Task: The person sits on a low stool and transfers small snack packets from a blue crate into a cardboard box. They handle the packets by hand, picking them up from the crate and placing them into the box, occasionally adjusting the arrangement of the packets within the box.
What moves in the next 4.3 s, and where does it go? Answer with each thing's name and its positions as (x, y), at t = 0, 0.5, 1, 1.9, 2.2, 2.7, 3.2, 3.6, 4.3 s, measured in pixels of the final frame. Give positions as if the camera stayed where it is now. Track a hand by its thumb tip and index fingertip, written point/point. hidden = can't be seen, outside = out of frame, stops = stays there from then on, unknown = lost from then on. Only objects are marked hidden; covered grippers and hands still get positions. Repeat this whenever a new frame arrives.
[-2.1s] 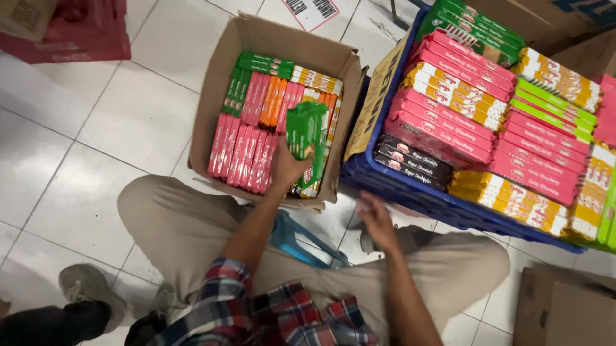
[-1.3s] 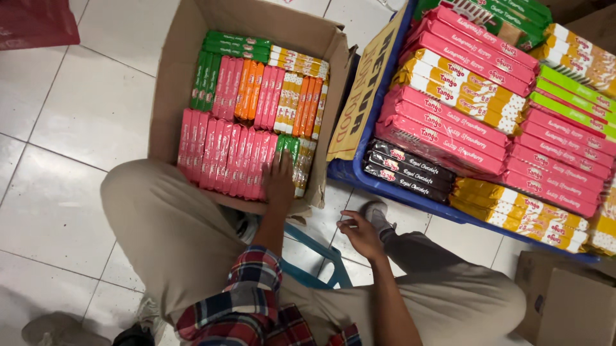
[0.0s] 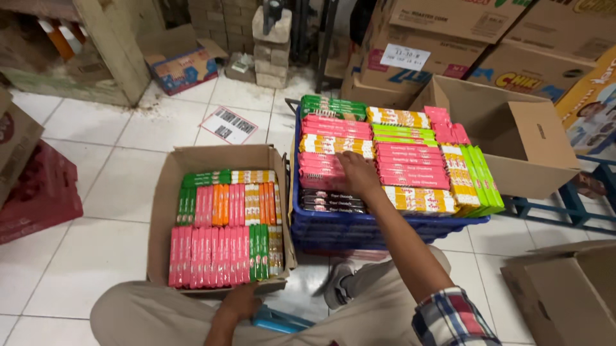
bunch of pink wafer packets: (327, 171) (327, 174) (315, 171) (259, 208) (271, 222) (272, 233) (272, 241) stops
left hand: (263, 299)/(266, 289) (262, 295)/(256, 279) (277, 276)/(265, 249) (277, 220)/(252, 215) (283, 234)/(261, 222) (288, 252)/(262, 233) (278, 226)/(280, 216) (279, 230)/(280, 216) (281, 282)/(282, 274)
right hand: (329, 187)/(335, 156) (326, 194)/(334, 165) (327, 190)/(328, 154) (300, 281)/(294, 269) (295, 282)/(294, 274) (291, 279)/(290, 273) (292, 276)/(290, 269) (289, 276)/(288, 269) (332, 233)/(332, 218)

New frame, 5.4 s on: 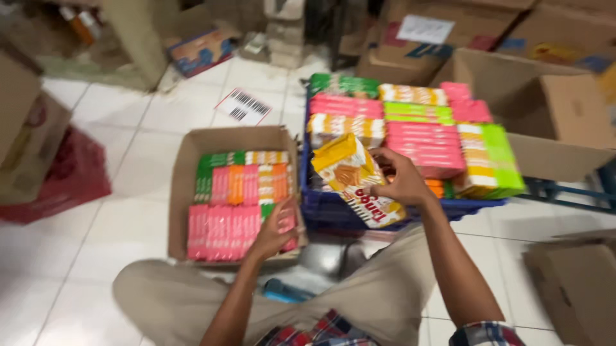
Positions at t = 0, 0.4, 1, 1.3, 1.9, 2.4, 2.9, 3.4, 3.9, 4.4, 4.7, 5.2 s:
bunch of yellow-white wafer packets: (356, 181) (264, 210) (224, 226) (224, 228) (222, 225) (224, 228) (217, 226) stops
bunch of yellow-white wafer packets: (346, 128) (346, 128) (346, 128) (346, 128) (341, 129) (340, 134) (311, 132) (262, 212) (266, 215) (267, 217) stops
left hand: (302, 235)/(289, 202) (270, 219)/(246, 207) (230, 220)/(213, 229) (238, 228)/(223, 236) (265, 250)/(262, 236) (256, 254)/(257, 247) (274, 237)/(268, 220) (268, 212)/(254, 208) (276, 213)/(251, 209) (271, 237)/(263, 212) (278, 235)/(260, 219) (281, 243)/(267, 234)
right hand: (370, 197)/(366, 159) (298, 223)/(302, 206) (299, 260)/(299, 261) (304, 246)/(300, 241) (343, 143)/(346, 116) (342, 152)/(344, 121) (325, 160)/(330, 119) (292, 224)/(297, 203) (307, 263)/(304, 248) (296, 262)/(299, 255) (308, 246)/(308, 237) (399, 174)/(408, 144)

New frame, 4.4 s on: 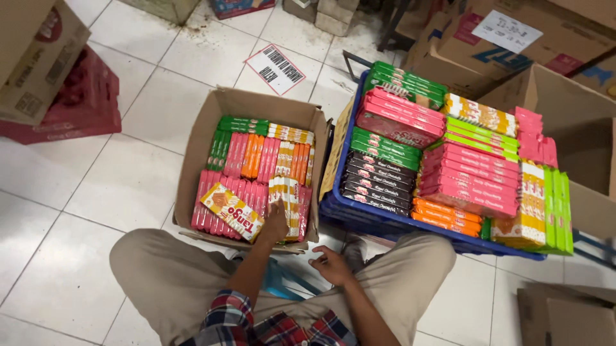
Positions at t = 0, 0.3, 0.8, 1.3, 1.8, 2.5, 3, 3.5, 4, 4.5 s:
bunch of pink wafer packets: (468, 189) (468, 189) (468, 189) (469, 192) (455, 177) (266, 204) (234, 202) (228, 196) (233, 199) (233, 199)
left hand: (284, 227)/(281, 199) (293, 227)/(276, 204) (294, 237)/(280, 222) (297, 241)/(292, 222) (312, 244)/(310, 221) (268, 214)/(249, 195) (236, 203)/(213, 200) (272, 213)/(265, 190) (357, 206)/(359, 186) (355, 201)/(355, 180)
right hand: (308, 263)/(311, 255) (325, 251)/(327, 241) (444, 203)/(464, 173) (448, 206)/(457, 178) (457, 204)/(482, 168) (317, 240)/(329, 214) (314, 250)/(322, 230) (320, 245)/(322, 227) (423, 206)/(436, 190) (455, 181)/(474, 156)

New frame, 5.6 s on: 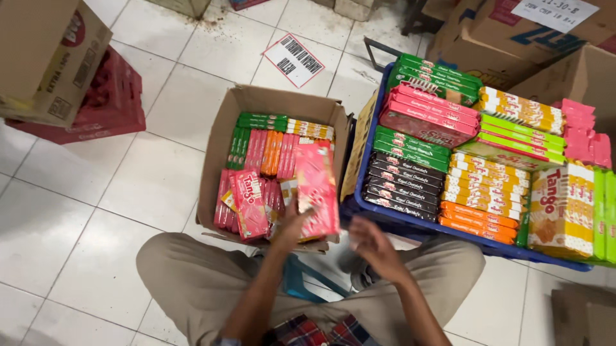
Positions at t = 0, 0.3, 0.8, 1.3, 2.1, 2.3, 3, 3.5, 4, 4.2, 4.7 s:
bunch of pink wafer packets: (317, 190) (317, 172) (325, 170) (321, 175) stops
bunch of pink wafer packets: (429, 115) (429, 115) (429, 115) (429, 115) (409, 100) (361, 128) (318, 157) (325, 145) stops
left hand: (322, 214)/(302, 195) (328, 176)/(310, 179) (334, 189)/(323, 184) (311, 255)/(311, 241) (311, 223)/(306, 207) (341, 197)/(324, 154) (323, 159)/(313, 168) (335, 171)/(333, 168) (367, 200)/(367, 174) (368, 203)/(367, 177) (367, 206)/(366, 178)
right hand: (354, 251)/(357, 221) (344, 263)/(340, 245) (344, 257)/(340, 243) (410, 145)/(424, 115) (427, 132)/(437, 82) (377, 149)/(386, 110) (333, 205)/(340, 182) (331, 201)/(335, 177) (397, 134)/(410, 113) (421, 100)/(443, 57) (425, 110)/(429, 68)

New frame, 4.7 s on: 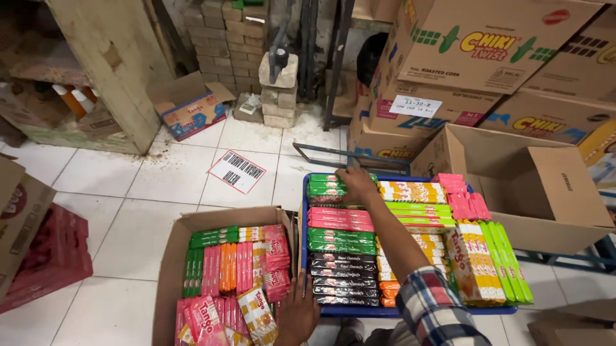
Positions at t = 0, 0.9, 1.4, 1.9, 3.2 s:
bunch of green wafer packets: (337, 188) (281, 284) (233, 282) (266, 243) (283, 234)
left hand: (319, 303)/(311, 276) (287, 313)/(276, 283) (245, 284)/(236, 283) (271, 245)/(265, 248) (319, 293)/(321, 270)
right hand: (342, 206)/(335, 174) (293, 296)/(300, 265) (297, 305)/(300, 278) (296, 306)/(299, 277) (416, 229)/(407, 199)

